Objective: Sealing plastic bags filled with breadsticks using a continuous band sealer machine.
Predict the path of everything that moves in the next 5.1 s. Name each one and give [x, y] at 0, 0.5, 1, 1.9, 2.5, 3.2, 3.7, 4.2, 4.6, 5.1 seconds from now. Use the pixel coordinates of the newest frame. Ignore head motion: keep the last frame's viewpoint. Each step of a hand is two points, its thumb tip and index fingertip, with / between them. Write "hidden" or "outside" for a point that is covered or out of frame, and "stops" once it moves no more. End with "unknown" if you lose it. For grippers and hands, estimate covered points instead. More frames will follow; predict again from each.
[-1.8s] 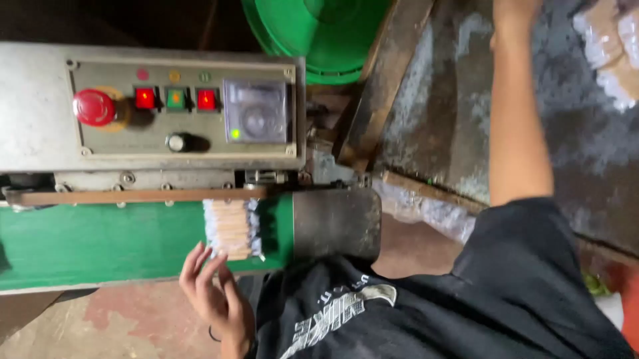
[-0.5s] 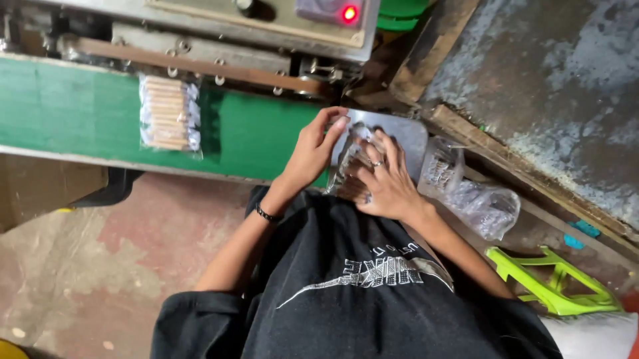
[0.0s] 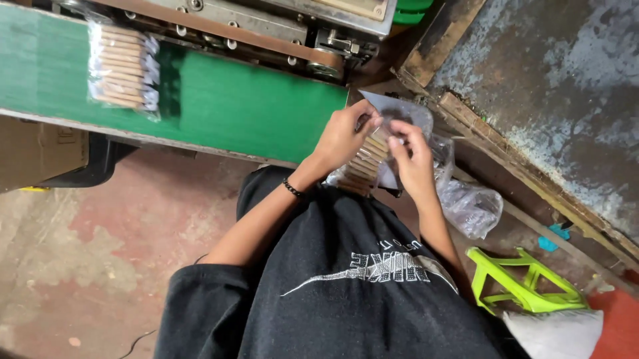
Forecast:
clear bag of breadsticks: [363, 162] [363, 168] [360, 157] [352, 108] [324, 96] [332, 35] stops
clear bag of breadsticks: hidden hidden hidden hidden hidden outside outside outside [562, 81] [443, 137]
left hand: [380, 121]/[377, 121] [386, 145]/[382, 141] [370, 124]/[368, 126] [334, 82]/[338, 81] [300, 76]/[302, 73] [361, 34]/outside unknown
right hand: [390, 139]/[393, 123] [392, 146]/[394, 140] [383, 127]/[382, 127] [375, 75]/[372, 85] [359, 73]/[358, 75] [599, 50]/[590, 46] outside [609, 22]/[636, 16] [531, 84]/[560, 67] [425, 132]/[449, 101]

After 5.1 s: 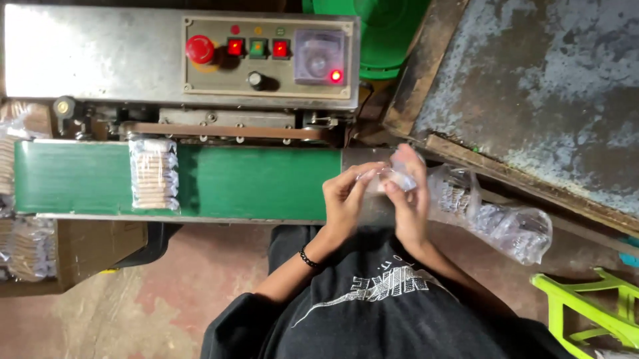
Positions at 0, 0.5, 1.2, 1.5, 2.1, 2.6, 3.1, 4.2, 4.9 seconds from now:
clear bag of breadsticks: [154, 174] [154, 174] [81, 160] [225, 194] [282, 207] [283, 209] [282, 223] [312, 222] [344, 214]
clear bag of breadsticks: [384, 185] [325, 216] [332, 201] [338, 201] [342, 199] [341, 197] [338, 197] [254, 237] [278, 220]
left hand: [375, 172]/[382, 173] [327, 188]/[331, 174] [76, 183]/[59, 165] [190, 205]/[197, 180] [230, 206]/[252, 181] [225, 199]/[247, 185] [234, 211]/[240, 199] [251, 207]/[266, 207] [324, 223]/[322, 202]
right hand: [389, 177]/[408, 146] [363, 182]/[363, 184] [370, 173]/[371, 178] [376, 174]/[377, 178] [386, 177]/[389, 183] [384, 174]/[387, 179] [382, 174]/[385, 181] [320, 224]/[313, 209] [332, 219]/[332, 223]

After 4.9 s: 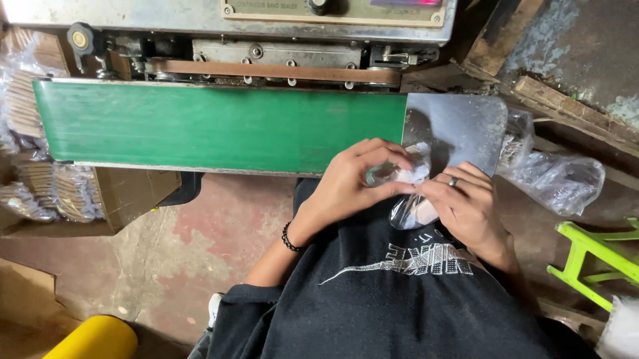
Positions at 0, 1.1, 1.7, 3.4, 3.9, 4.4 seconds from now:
clear bag of breadsticks: [399, 168] outside stops
clear bag of breadsticks: [414, 209] outside [456, 143] [434, 57] stops
left hand: [413, 192]/[412, 167] [485, 169]/[481, 122] [417, 103]/[420, 102] unknown
right hand: [419, 185]/[418, 190] outside [451, 94]/[453, 99] outside outside outside

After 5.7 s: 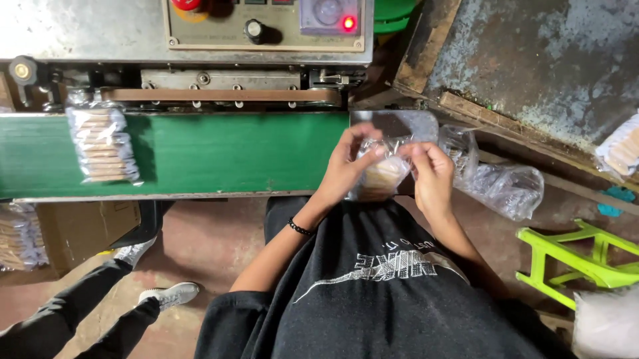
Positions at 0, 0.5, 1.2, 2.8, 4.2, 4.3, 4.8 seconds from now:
clear bag of breadsticks: [380, 168] [373, 159] [354, 136] [180, 131] stops
clear bag of breadsticks: hidden hidden hidden outside [392, 154] [396, 156] [377, 146]
left hand: [381, 148]/[376, 130] [365, 138]/[371, 131] [343, 118]/[346, 119] [288, 165]/[268, 158] [382, 125]/[379, 101] [390, 138]/[385, 123] [354, 112]/[357, 114]
right hand: [413, 146]/[404, 147] [401, 139]/[392, 145] [379, 101]/[377, 106] outside [421, 140]/[418, 135] [412, 142]/[408, 131] [392, 97]/[389, 108]

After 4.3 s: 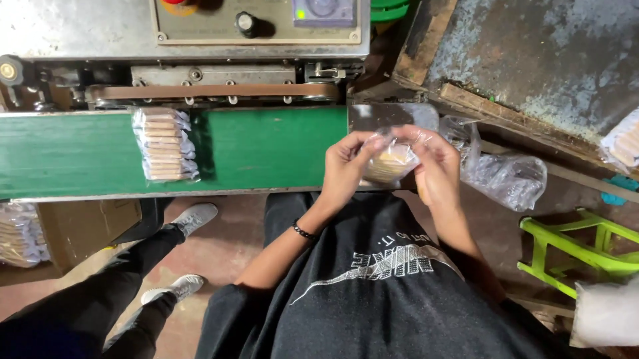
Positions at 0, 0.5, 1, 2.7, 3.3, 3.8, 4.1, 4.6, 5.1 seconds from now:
clear bag of breadsticks: [390, 160] [372, 148] [346, 137] [212, 147] stops
clear bag of breadsticks: hidden hidden hidden [577, 13] [444, 122] [401, 140] [402, 145] [408, 144] [419, 145]
single wrapped breadstick: hidden hidden hidden outside outside outside [549, 31] [557, 38] [557, 38]
left hand: [383, 142]/[378, 127] [348, 113]/[351, 115] [313, 109]/[313, 107] [323, 198]/[314, 172] [443, 95]/[445, 103] [382, 107]/[391, 115] [386, 109]/[393, 116] [386, 99]/[399, 100] [381, 98]/[398, 95]
right hand: [406, 144]/[402, 133] [386, 98]/[384, 109] [355, 87]/[357, 96] [564, 3]/outside [424, 135]/[464, 107] outside [572, 32]/[570, 29] [525, 59]/[510, 59] [436, 188]/[437, 138]

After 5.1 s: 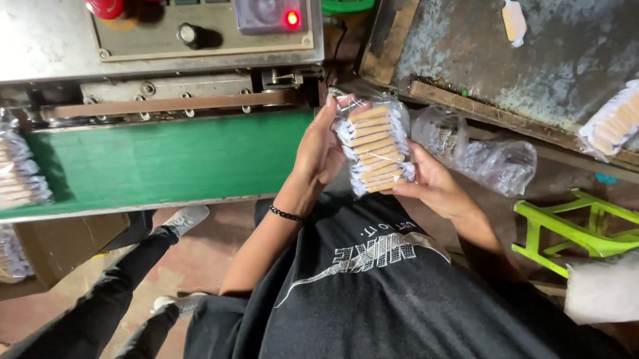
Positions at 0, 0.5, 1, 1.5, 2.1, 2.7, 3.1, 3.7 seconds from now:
clear bag of breadsticks: [374, 146] [374, 151] [374, 152] [376, 155] [377, 158] [382, 158] [361, 150] [345, 144]
left hand: [332, 99]/[351, 94] [333, 104]/[353, 100] [334, 107]/[355, 103] [338, 111]/[360, 107] [342, 115]/[364, 114] [354, 120]/[372, 117] [344, 121]/[361, 124] [317, 117]/[320, 119]
right hand: [392, 188]/[394, 137] [392, 185]/[392, 144] [385, 175]/[384, 149] [385, 171]/[382, 162] [389, 159]/[389, 162] [395, 150]/[400, 137] [369, 134]/[372, 132] [350, 104]/[349, 106]

